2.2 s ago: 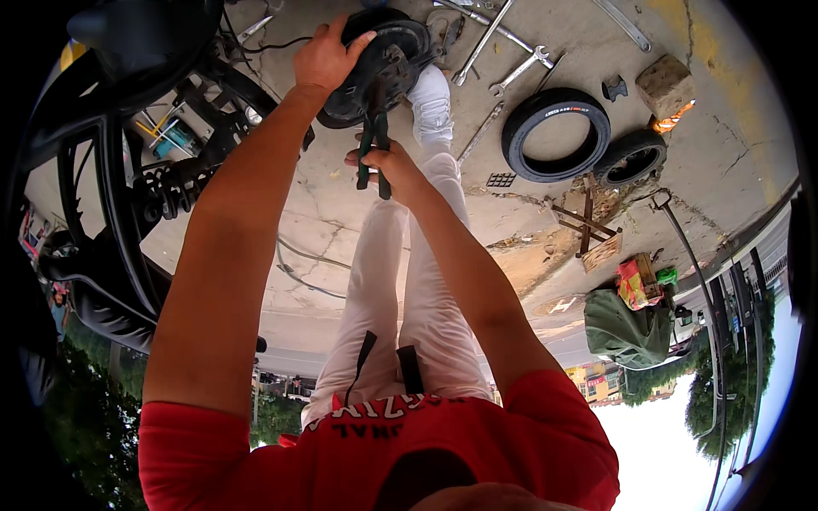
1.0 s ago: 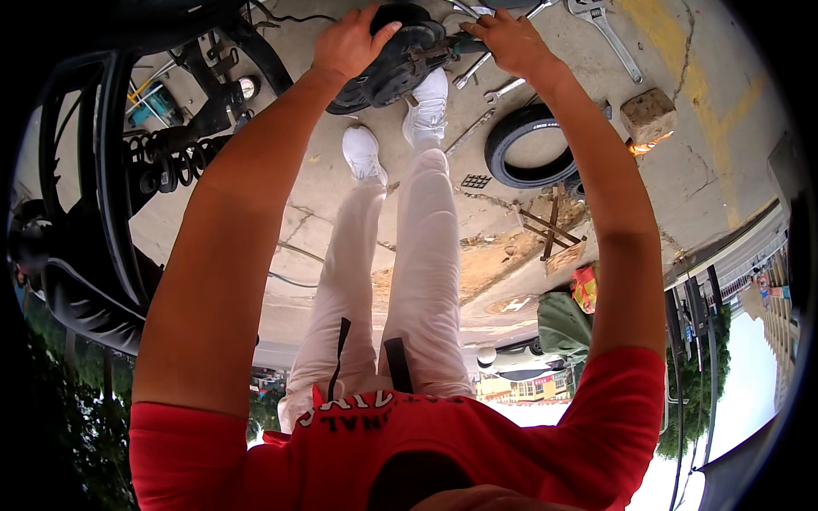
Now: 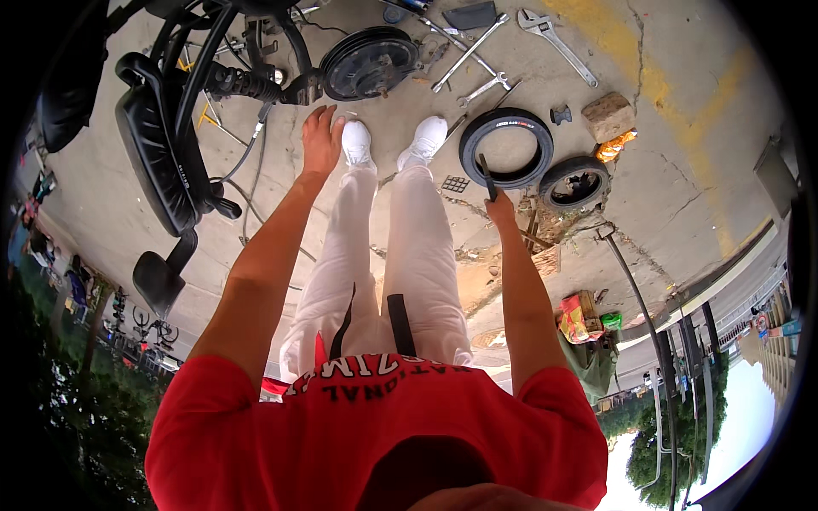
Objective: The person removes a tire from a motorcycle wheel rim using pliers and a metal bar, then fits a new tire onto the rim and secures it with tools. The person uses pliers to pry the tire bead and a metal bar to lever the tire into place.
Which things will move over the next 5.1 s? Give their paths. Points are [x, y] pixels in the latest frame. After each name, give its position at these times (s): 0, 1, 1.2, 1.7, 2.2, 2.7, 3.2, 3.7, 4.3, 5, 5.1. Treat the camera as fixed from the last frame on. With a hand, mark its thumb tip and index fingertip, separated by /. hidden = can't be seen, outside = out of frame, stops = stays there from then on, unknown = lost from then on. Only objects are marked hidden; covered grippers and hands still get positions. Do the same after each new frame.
green-handled pliers: [488, 180] [477, 135] [442, 90] [428, 52] [411, 52] [431, 53] [439, 55] stops
left hand: [340, 118]/[333, 104] [338, 59]/[352, 64] [345, 49]/[354, 58] [341, 40]/[352, 44] [397, 49]/[396, 42] [425, 68]/[415, 68] [435, 67]/[425, 65] [429, 67]/[428, 63] [422, 65]/[423, 58] stops
right hand: [485, 200]/[491, 188] [489, 160]/[493, 138] [469, 103]/[463, 88] [446, 49]/[433, 43] [438, 50]/[423, 42] [440, 59]/[426, 43] [441, 63]/[430, 45] [445, 65]/[436, 47] [436, 66]/[435, 48] [438, 66]/[436, 48] [444, 63]/[439, 47]

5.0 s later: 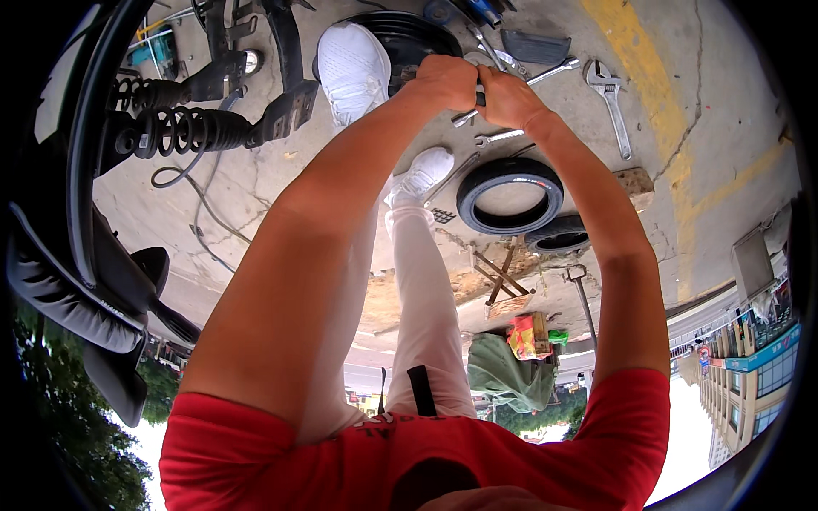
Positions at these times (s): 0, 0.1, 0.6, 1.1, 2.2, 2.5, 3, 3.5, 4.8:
black wheel rim with hub motor: [406, 46] [406, 46] [425, 58] [425, 62] [411, 53] [400, 54] [415, 60] [461, 123] [388, 58]
green-handled pliers: [479, 95] [483, 99] [528, 105] [498, 166] [566, 145] [569, 147] [566, 147] [497, 293] [548, 141]
left hand: [458, 96]/[458, 86] [460, 94]/[465, 80] [399, 39]/[395, 13] [404, 37]/[404, 8] [386, 26]/outside [372, 29]/outside [403, 28]/outside [483, 247]/[498, 201] [384, 10]/outside
right hand: [476, 103]/[480, 77] [484, 99]/[483, 75] [543, 114]/[529, 90] [465, 166]/[463, 153] [538, 124]/[536, 133] [538, 124]/[536, 134] [538, 127]/[539, 134] [478, 248]/[472, 249] [523, 121]/[540, 123]

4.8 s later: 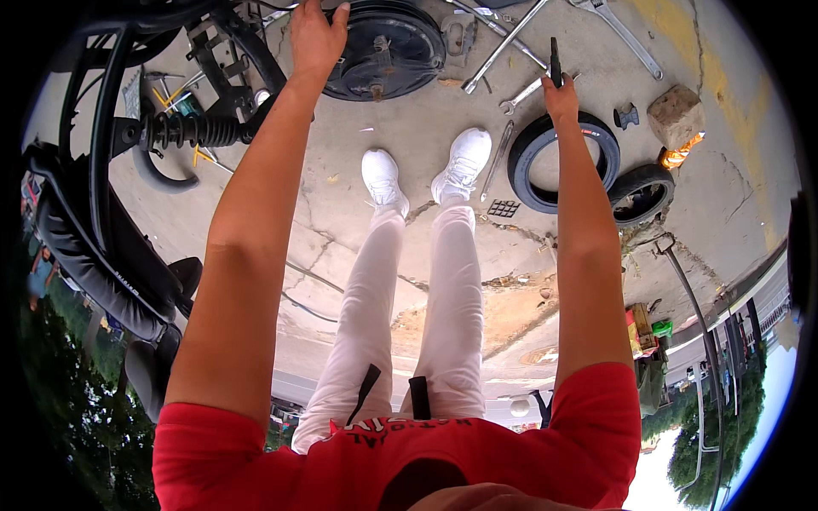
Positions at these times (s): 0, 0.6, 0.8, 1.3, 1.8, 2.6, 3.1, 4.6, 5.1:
black wheel rim with hub motor: [378, 51] [381, 55] [387, 54] [387, 59] [422, 73] [419, 74] [410, 74] stops
green-handled pliers: [556, 64] [560, 45] [558, 50] [568, 77] [569, 75] stops
flat metal tire lever bar: [497, 160] [497, 160] [497, 160] [497, 160] [497, 160] [494, 166] [523, 150] [491, 134] [481, 125]
left hand: [343, 6]/outside [375, 17]/[341, 4] [382, 18]/[348, 3] [389, 15]/outside [421, 54]/[384, 42] [426, 37]/[394, 22] [426, 31]/[390, 15] [440, 27]/[407, 5] [437, 28]/[404, 6]
right hand: [541, 74]/[562, 74] [549, 72]/[574, 54] [545, 72]/[572, 54] [559, 98]/[570, 99] [562, 95]/[571, 98] [499, 134]/[503, 141] [527, 158]/[530, 159] [531, 201]/[521, 199] [508, 200]/[497, 196]

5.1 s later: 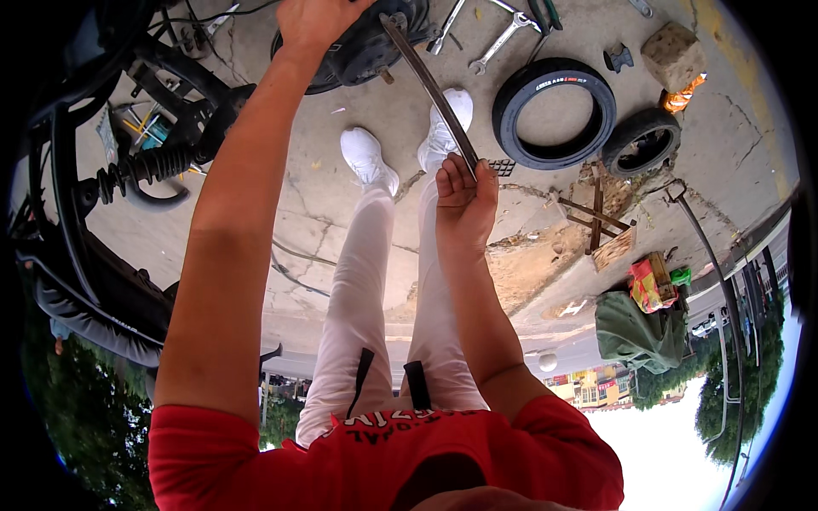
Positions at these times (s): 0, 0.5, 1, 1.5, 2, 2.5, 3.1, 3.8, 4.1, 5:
black wheel rim with hub motor: [360, 42] [361, 45] [361, 43] [363, 46] [344, 39] [331, 38] [328, 36] [329, 37] [329, 37] [359, 21]
flat metal tire lever bar: [435, 92] [445, 95] [444, 88] [430, 100] [379, 71] [306, 57] [300, 60] [315, 59] [319, 61] [427, 143]
left hand: outside outside outside [375, 1]/outside outside outside outside outside outside outside
right hand: [489, 166]/[477, 163] [500, 172]/[489, 149] [488, 161]/[484, 144] [446, 166]/[452, 172] [386, 123]/[392, 136] [364, 105]/[371, 107] [369, 113]/[379, 101] [374, 121]/[385, 100] [377, 120]/[386, 103] [475, 192]/[470, 196]

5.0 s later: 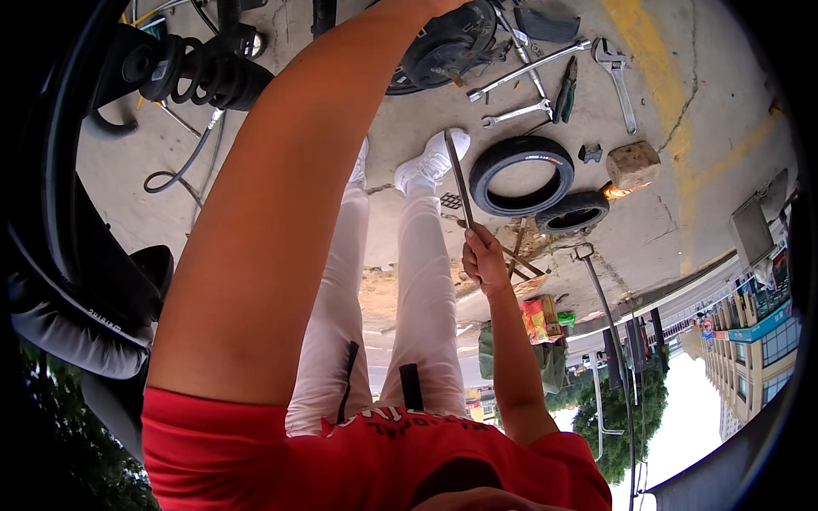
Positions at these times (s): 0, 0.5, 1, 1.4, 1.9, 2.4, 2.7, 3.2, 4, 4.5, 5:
black wheel rim with hub motor: [445, 46] [409, 68] [449, 94] [460, 96] [453, 101] [434, 94] [433, 92] [438, 100] [445, 105] [440, 110] [410, 150]
flat metal tire lever bar: [459, 181] [550, 139] [541, 125] [536, 140] stops
new black tire with white and red lettering: [521, 176] [521, 176] [521, 176] [521, 176] [525, 180] [542, 249] [523, 237] [510, 285] [471, 225] [465, 210] [467, 215]
left hand: outside [408, 45]/[373, 19] [438, 122]/[410, 100] [449, 120]/[429, 97] [438, 127]/[421, 98] [429, 110]/[413, 73] [424, 113]/[410, 72] [436, 113]/[421, 71] [444, 116]/[432, 77] [418, 131]/[412, 92] [395, 165]/[378, 119]
right hand: [471, 229]/[462, 230] [530, 137]/[525, 141] [499, 126]/[498, 122] [451, 144]/[445, 140] [475, 159]/[494, 166] [565, 272]/[545, 247] [555, 259]/[535, 226] [480, 305]/[482, 273] [448, 220]/[479, 207] [462, 199]/[472, 188] [459, 205]/[465, 183]

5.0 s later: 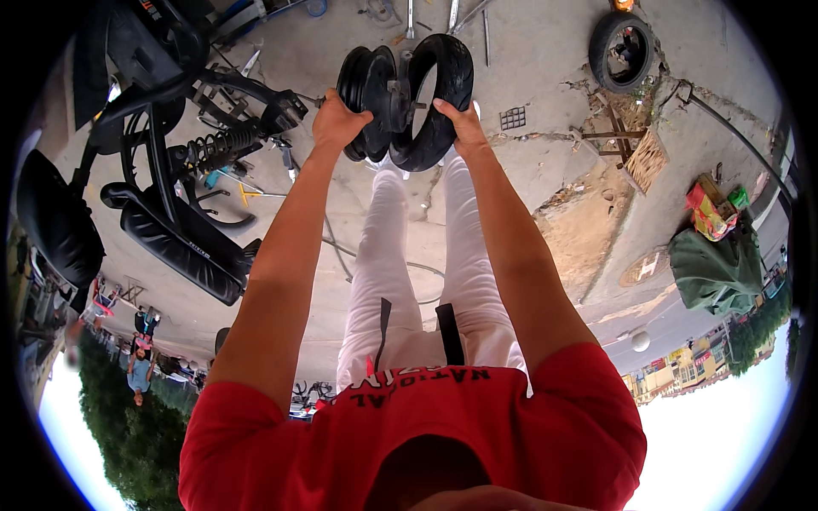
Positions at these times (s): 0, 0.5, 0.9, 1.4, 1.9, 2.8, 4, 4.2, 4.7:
black wheel rim with hub motor: [372, 100] [364, 91] [373, 94] [374, 100] [376, 100] [382, 92] [387, 79] [386, 79] [390, 84]
new black tire with white and red lettering: [432, 102] [409, 84] [407, 76] [409, 83] [411, 80] [407, 71] [416, 76] stops
left hand: [367, 115]/[336, 101] [368, 104]/[334, 96] [378, 106]/[347, 91] [383, 84]/[344, 75] [382, 83]/[351, 70] [397, 58]/[380, 52] [392, 130]/[356, 103] [394, 127]/[357, 109] [366, 114]/[366, 121]
right hand: [436, 103]/[443, 88] [419, 85]/[423, 70] [409, 72]/[413, 58] [403, 89]/[411, 71] [412, 74]/[415, 63] [412, 61]/[415, 56] [424, 68]/[426, 62] stops

